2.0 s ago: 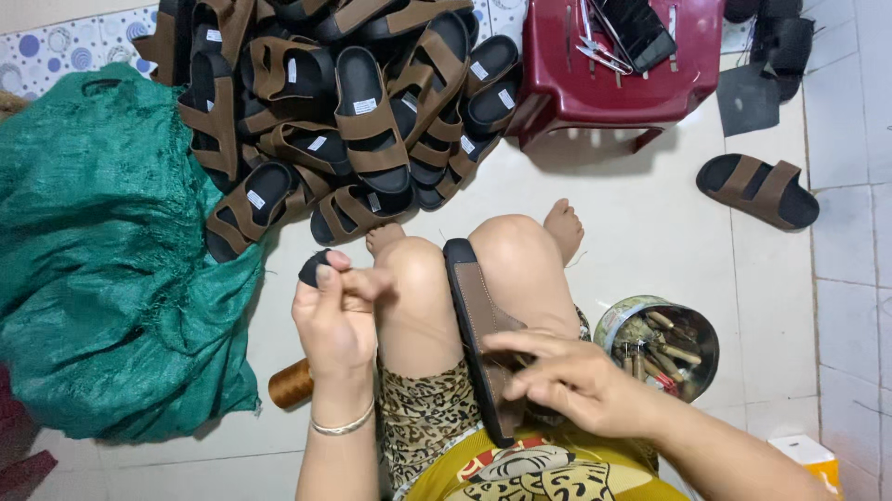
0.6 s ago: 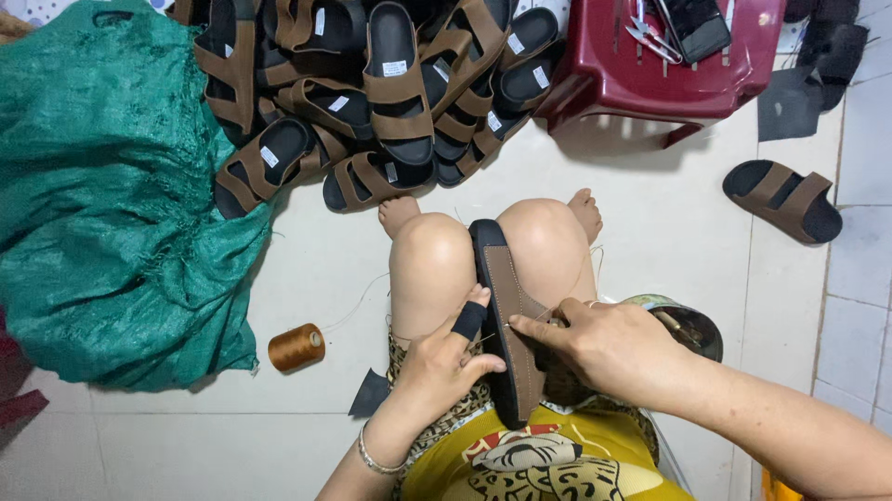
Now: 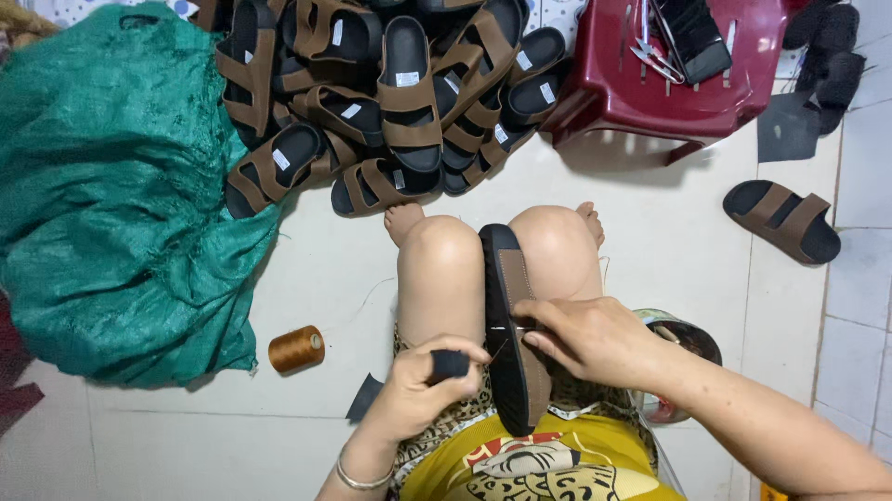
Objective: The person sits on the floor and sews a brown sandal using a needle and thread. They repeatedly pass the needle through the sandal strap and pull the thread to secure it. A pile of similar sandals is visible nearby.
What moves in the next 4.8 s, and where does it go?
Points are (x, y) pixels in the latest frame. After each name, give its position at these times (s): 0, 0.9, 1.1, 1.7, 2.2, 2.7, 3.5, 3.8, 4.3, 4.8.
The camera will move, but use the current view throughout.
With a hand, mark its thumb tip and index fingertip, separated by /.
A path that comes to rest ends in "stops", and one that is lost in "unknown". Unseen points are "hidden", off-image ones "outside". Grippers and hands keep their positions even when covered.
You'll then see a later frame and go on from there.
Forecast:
brown sandal with black sole: (513, 328) (508, 323) (508, 319) (509, 328) (509, 328) (505, 328) (494, 301) stops
sewing awl with wooden handle: (537, 330) (587, 312) (582, 313) (576, 339) (571, 357) (562, 321) hidden hidden hidden (636, 195)
left hand: (480, 378)/(484, 360) (512, 342)/(514, 362) (527, 380)/(520, 378) (468, 355)/(452, 362) (393, 279)/(401, 255) (322, 220)/(338, 219) (472, 280)/(435, 249) (469, 283)/(429, 256) (421, 280)/(403, 276) (480, 271)/(444, 239)
right hand: (530, 340)/(518, 310) (551, 315)/(549, 323) (548, 319)/(544, 322) (742, 187)/(737, 179) (572, 363)/(574, 363) (526, 304)/(524, 323) (677, 77)/(690, 67) (671, 39)/(704, 8) (667, 42)/outside (616, 191)/(610, 169)

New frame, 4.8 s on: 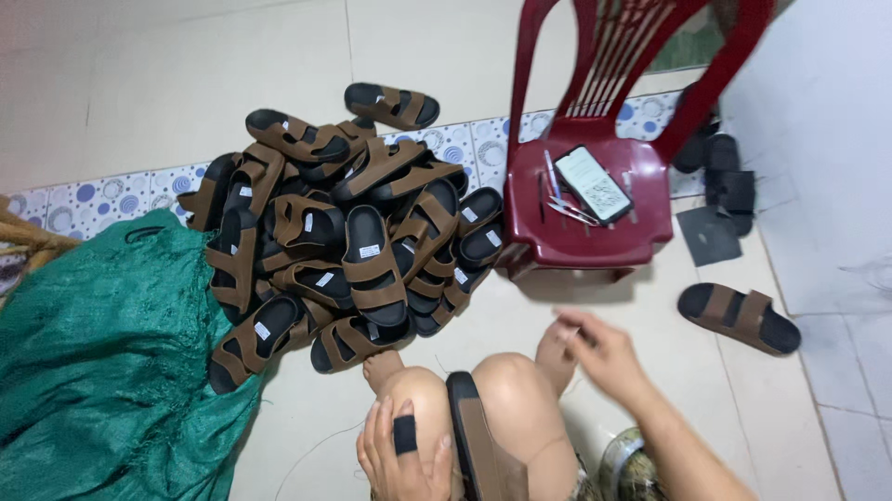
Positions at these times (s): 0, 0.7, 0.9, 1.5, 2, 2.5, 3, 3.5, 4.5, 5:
brown sandal with black sole: (484, 448) (468, 446) (475, 448) (488, 460) (496, 458) (501, 459) (497, 476) (498, 495) stops
sewing awl with wooden handle: (583, 335) hidden hidden hidden outside outside outside outside (503, 496) (514, 499)
left hand: (444, 433)/(407, 403) outside outside outside outside outside outside outside/(449, 456) outside/(451, 442) (470, 498)/(469, 479)
right hand: (564, 334)/(556, 312) outside/(502, 489) outside/(510, 480) outside/(512, 496) outside/(551, 459) outside/(530, 482) outside/(506, 500) outside/(508, 497) outside/(488, 483) outside/(503, 464)

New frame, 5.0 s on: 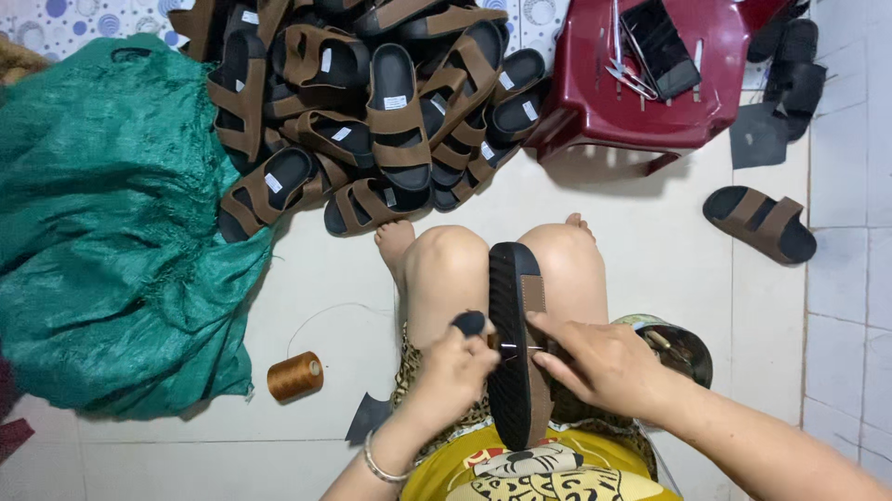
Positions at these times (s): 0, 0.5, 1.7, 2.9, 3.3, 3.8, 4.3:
sewing awl with wooden handle: (544, 348) (594, 354) (633, 312) (788, 236) (597, 373) (607, 372) (684, 293)
left hand: (494, 352)/(492, 338) (429, 319)/(414, 284) (481, 367)/(487, 376) (486, 361)/(476, 333) (497, 371)/(510, 370) (445, 186)/(472, 212) (324, 238)/(300, 250)
right hand: (540, 360)/(536, 317) (575, 371)/(560, 352) (623, 310)/(600, 288) (769, 208)/(760, 210) (576, 385)/(566, 349) (578, 366)/(546, 384) (671, 284)/(688, 232)

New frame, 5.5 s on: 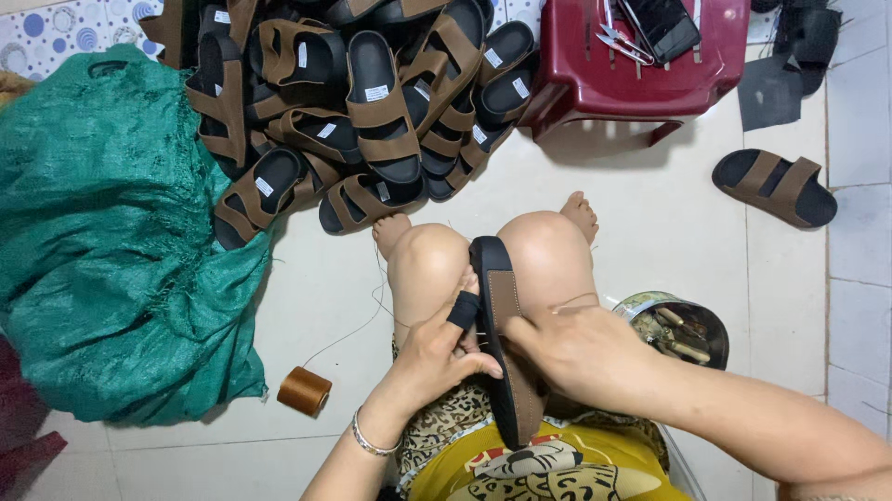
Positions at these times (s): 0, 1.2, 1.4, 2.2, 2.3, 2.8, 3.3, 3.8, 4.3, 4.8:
sewing awl with wooden handle: (523, 334) (605, 320) (577, 330) (537, 369) (561, 341) (601, 347) (603, 349) (684, 270) (547, 328) (525, 327)
left hand: (505, 371)/(472, 277) (412, 313)/(384, 310) (542, 357)/(508, 384) (508, 457)/(500, 420) (483, 392)/(488, 377) (463, 339)/(492, 339) (386, 176)/(404, 171) (312, 250)/(298, 244) (508, 370)/(477, 275) (504, 365)/(477, 279)
right hand: (530, 350)/(529, 335) (570, 329)/(551, 328) (541, 342)/(541, 344) (507, 378)/(486, 363) (543, 325)/(535, 326) (577, 369)/(553, 321) (572, 352)/(540, 368) (674, 264)/(684, 206) (565, 350)/(523, 327) (544, 353)/(520, 320)

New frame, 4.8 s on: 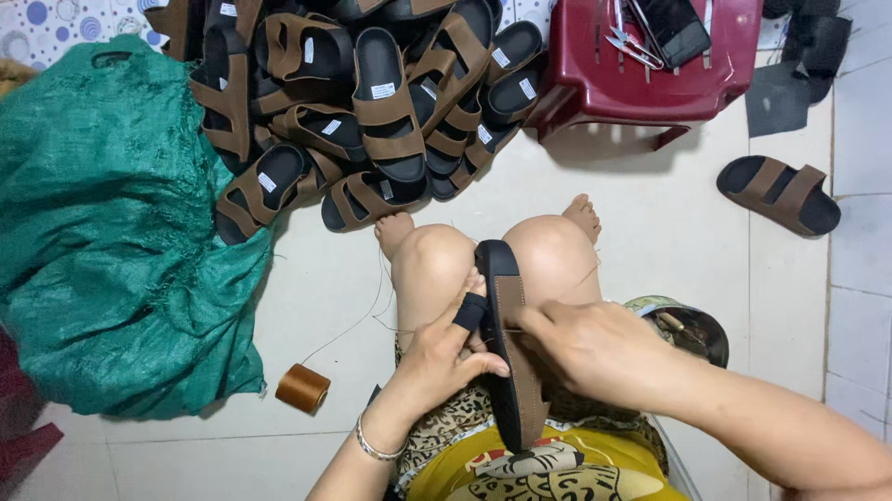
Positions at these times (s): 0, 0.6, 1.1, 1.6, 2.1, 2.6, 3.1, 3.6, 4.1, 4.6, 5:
sewing awl with wooden handle: (530, 330) (538, 331) (541, 331) (542, 330) (561, 329) (621, 354) (634, 340) (619, 346) outside (575, 337) (598, 346)
left hand: (508, 368)/(482, 281) (478, 337)/(485, 336) (476, 351)/(484, 338) (451, 394)/(470, 388) (503, 345)/(500, 320) (395, 312)/(370, 275) (445, 330)/(442, 302) (461, 345)/(466, 322) (301, 302)/(290, 335) (501, 408)/(444, 414) (483, 338)/(442, 358)
right hand: (548, 356)/(525, 323) (533, 344)/(525, 303) (534, 345)/(525, 301) (534, 343)/(525, 300) (574, 347)/(532, 306) (609, 372)/(621, 397) (589, 339)/(577, 351) (642, 361)/(585, 344) outside (560, 351)/(546, 320) (570, 344)/(543, 367)

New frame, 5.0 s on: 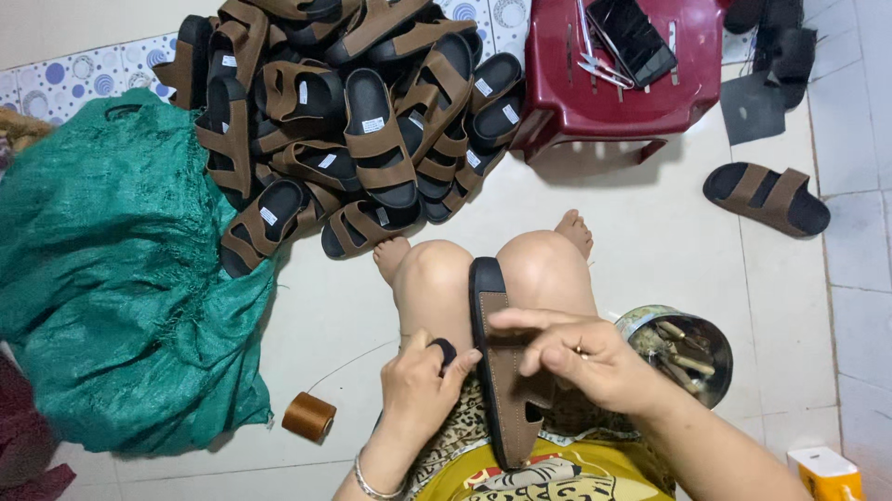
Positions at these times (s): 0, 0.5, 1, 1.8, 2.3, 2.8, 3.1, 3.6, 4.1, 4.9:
sewing awl with wooden handle: (574, 352) (663, 283) (535, 338) (515, 331) (519, 332) (656, 314) (602, 322) (555, 309) (558, 309) (771, 224)
left hand: (474, 353)/(436, 375) (390, 388)/(391, 421) (490, 378)/(458, 286) (496, 371)/(466, 289) (443, 395)/(462, 371) (436, 339)/(434, 323) (399, 316)/(380, 305) (531, 347)/(506, 370) (521, 334)/(502, 363) (471, 374)/(469, 396)
right hand: (546, 351)/(525, 376) (631, 252)/(652, 206) (549, 363)/(510, 332) (511, 342)/(524, 329) (546, 346)/(514, 310) (638, 328)/(598, 293) (571, 333)/(569, 346) (518, 317)/(523, 330) (519, 301)/(511, 314) (743, 195)/(737, 183)

